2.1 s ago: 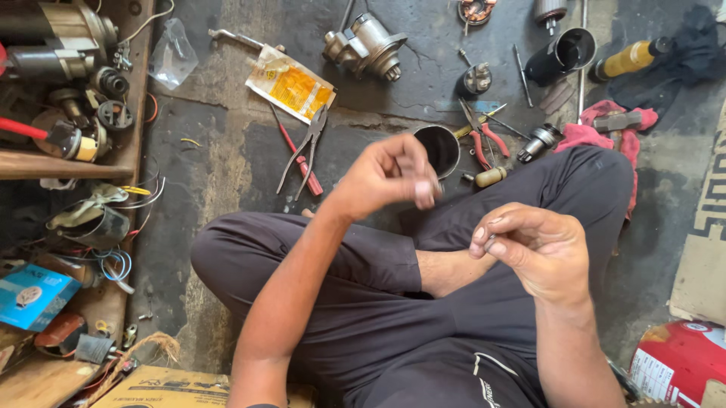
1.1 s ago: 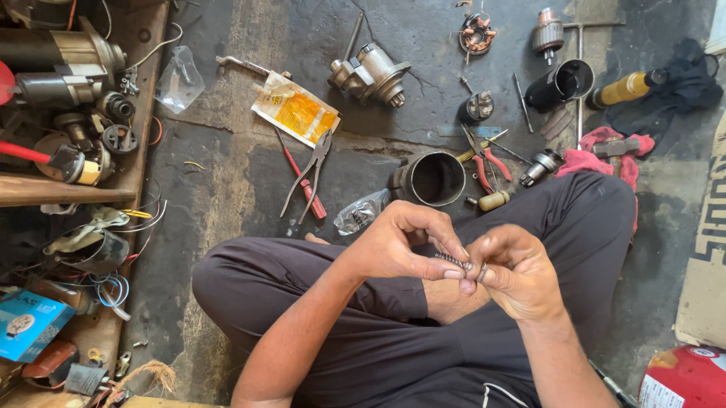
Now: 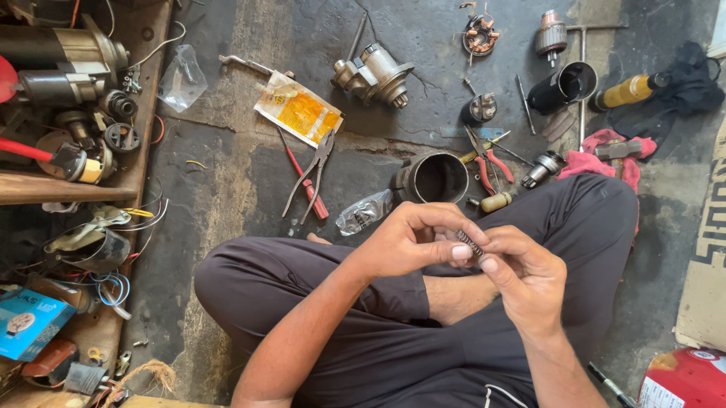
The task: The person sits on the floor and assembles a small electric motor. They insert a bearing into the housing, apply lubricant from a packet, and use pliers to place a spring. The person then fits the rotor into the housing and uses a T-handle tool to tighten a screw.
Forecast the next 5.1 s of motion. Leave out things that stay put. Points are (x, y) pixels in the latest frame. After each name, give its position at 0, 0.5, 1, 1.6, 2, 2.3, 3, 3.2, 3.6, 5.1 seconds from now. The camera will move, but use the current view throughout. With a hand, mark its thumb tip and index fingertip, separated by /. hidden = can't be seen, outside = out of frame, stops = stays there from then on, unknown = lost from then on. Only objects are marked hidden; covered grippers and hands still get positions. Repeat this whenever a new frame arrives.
small coil spring: (470, 244) (472, 252) (471, 256) (431, 202) (434, 196) (441, 196) (433, 192) (432, 194) (437, 198) hidden
red-handled needle-nose pliers: (484, 161) (484, 161) (484, 161) (484, 161) (484, 161) (479, 150) (473, 245) (472, 245) (478, 250) (474, 269)
left hand: (464, 254)/(478, 241) (467, 255)/(479, 265) (468, 258)/(481, 267) (432, 207)/(443, 198) (436, 203)/(444, 191) (442, 204)/(450, 188) (435, 197)/(442, 183) (437, 201)/(442, 185) (440, 208)/(445, 191) (443, 220)/(459, 221)
right hand: (483, 261)/(487, 244) (467, 271)/(475, 233) (470, 272)/(477, 239) (456, 260)/(457, 238) (477, 207)/(499, 214) (476, 166)/(490, 160) (477, 287)/(474, 272) (476, 279)/(468, 268) (479, 283)/(480, 277) (477, 323)/(465, 300)

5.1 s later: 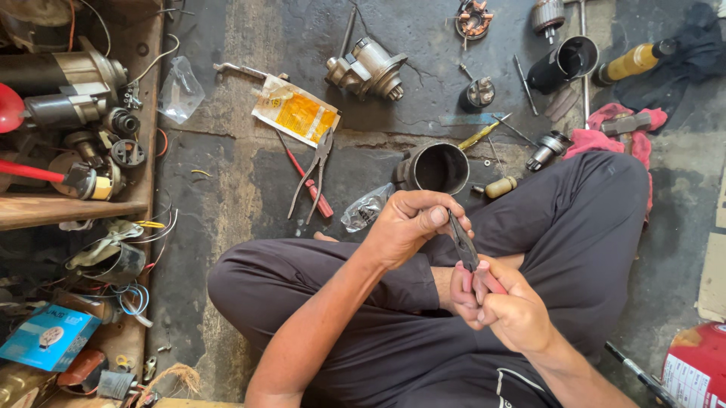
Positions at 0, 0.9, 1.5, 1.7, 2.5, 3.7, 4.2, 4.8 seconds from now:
red-handled needle-nose pliers: (472, 261) (468, 260) (535, 235) (528, 238) (519, 236) (522, 125) hidden hidden
silver starter motor housing: (368, 69) (368, 69) (368, 69) (368, 69) (368, 69) (368, 69) (355, 61) (436, 113)
left hand: (441, 212)/(458, 211) (443, 198)/(460, 197) (444, 193)/(446, 206) (450, 206)/(455, 217) (457, 203)/(475, 208) (327, 95)/(331, 103) (351, 55)/(319, 68) (421, 142)/(370, 129)
right hand: (486, 313)/(472, 290) (489, 316)/(473, 296) (547, 244)/(541, 239) (541, 240)/(538, 237) (529, 248)/(531, 244) (519, 143)/(527, 122) (365, 47)/(379, 32) (440, 145)/(461, 83)

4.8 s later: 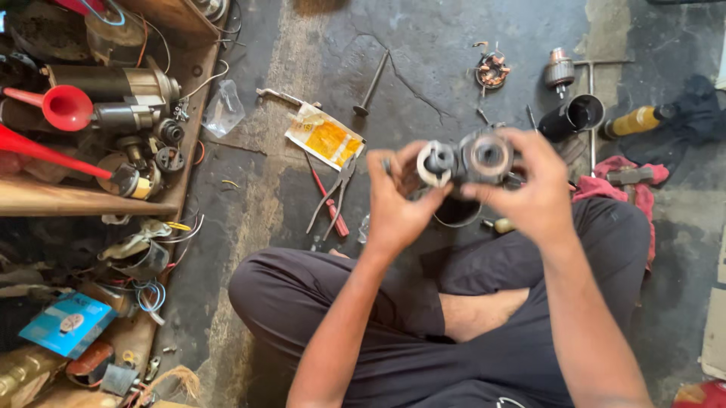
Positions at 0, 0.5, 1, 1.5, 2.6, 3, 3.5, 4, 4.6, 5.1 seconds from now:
silver starter motor housing: (467, 162) (462, 211) (453, 196) (450, 199) (459, 202) (459, 202) (459, 202) (426, 205) (421, 206) (415, 208)
black cylindrical solenoid: (492, 145) (492, 145) (492, 145) (492, 145) (576, 198) (522, 235) (509, 217) (465, 201) (441, 206) (432, 208)
left hand: (445, 185)/(401, 168) (420, 219)/(408, 203) (449, 229)/(443, 197) (444, 224)/(439, 186) (455, 219)/(453, 203) (501, 252)/(506, 234) (464, 231)/(465, 216) (433, 210)/(426, 196) (432, 223)/(427, 175) (437, 225)/(423, 180)
right hand: (464, 190)/(488, 139) (477, 228)/(492, 186) (461, 222)/(464, 206) (464, 209)/(471, 181) (598, 184)/(560, 181) (563, 218)/(534, 210) (507, 227)/(544, 177) (459, 213)/(479, 166) (447, 231)/(446, 176) (442, 231)/(425, 187)

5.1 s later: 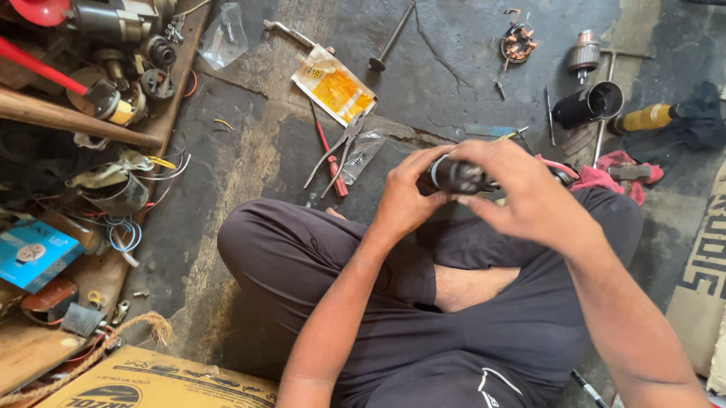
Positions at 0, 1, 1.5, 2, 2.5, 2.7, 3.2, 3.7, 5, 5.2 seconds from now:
silver starter motor housing: (437, 176) (494, 178) (504, 174) (507, 186) (507, 189) (502, 203) (497, 179) (505, 191) (488, 186) (486, 182)
black cylindrical solenoid: (462, 176) (485, 210) (504, 203) (484, 196) (467, 189) (460, 187) (451, 169) (468, 180) (439, 183) (435, 181)
small metal screw: (500, 91) (500, 91) (500, 91) (500, 91) (500, 91) (500, 91) (500, 91) hidden (489, 187) (484, 187)
left hand: (453, 197)/(447, 147) (462, 213)/(463, 180) (481, 227)/(525, 188) (477, 201)/(499, 188) (485, 201)/(476, 173) (497, 190)/(447, 163) (491, 159)/(436, 152) (506, 168)/(445, 181) (473, 147)/(445, 184) (466, 142)/(442, 183)
right hand: (465, 203)/(457, 152) (454, 218)/(484, 187) (486, 234)/(520, 189) (453, 201)/(489, 175) (474, 206)/(492, 159) (488, 217)/(489, 175) (543, 106)/(544, 96) (521, 123)/(525, 114) (486, 192)/(505, 186) (480, 195)/(493, 190)

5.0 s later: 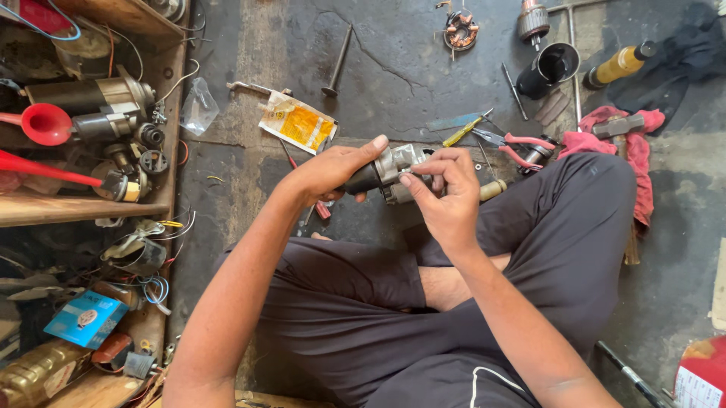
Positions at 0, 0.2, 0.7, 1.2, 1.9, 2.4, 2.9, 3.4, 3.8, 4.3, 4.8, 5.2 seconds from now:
silver starter motor housing: (403, 170) (400, 167) (397, 167) (402, 169) (421, 164) (419, 163) (404, 168) (401, 173) (404, 174) (407, 172) (421, 173) (424, 165)
black cylindrical solenoid: (361, 178) (358, 177) (363, 171) (363, 167) (385, 159) (381, 162) (358, 178) (359, 181) (366, 185) (378, 189) (384, 187) (390, 182)
small metal screw: (405, 171) (399, 172) (402, 168) (406, 168) (425, 163) (422, 164) (407, 176) (405, 179) (407, 181) (412, 181) hidden hidden
left hand: (381, 138)/(382, 177) (373, 135)/(380, 177) (379, 201)/(377, 143) (374, 193)/(387, 143) (395, 183)/(409, 134) (398, 188)/(403, 142) (380, 204)/(385, 155) (382, 206)/(388, 156) (390, 206)/(399, 156) (399, 210)/(408, 166) (403, 198)/(411, 162) (405, 196)/(416, 159)
right hand: (406, 176)/(420, 166) (401, 180)/(409, 172) (408, 177)/(414, 169) (416, 175)/(416, 168) (429, 170)/(431, 162) (425, 173)/(430, 165) (412, 181)/(418, 172) (410, 185)/(416, 177) (411, 185)/(416, 178) (415, 187)/(422, 182) (543, 112)/(545, 111) (586, 27)/(595, 21)

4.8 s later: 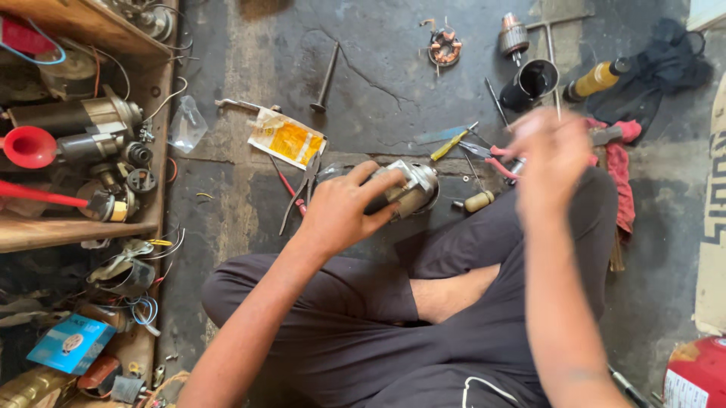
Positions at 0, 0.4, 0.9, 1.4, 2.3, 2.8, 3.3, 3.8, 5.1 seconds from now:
silver starter motor housing: (413, 187) (415, 179) (409, 176) (405, 174) (398, 179) (397, 180) (401, 180) stops
T-handle socket wrench: (554, 77) (554, 77) (554, 18) (508, 42) (329, 138) (264, 192) (332, 175) (386, 143) (388, 138)
right hand: (527, 126)/(529, 125) (562, 43)/(571, 37) (545, 33)/(570, 22) unknown

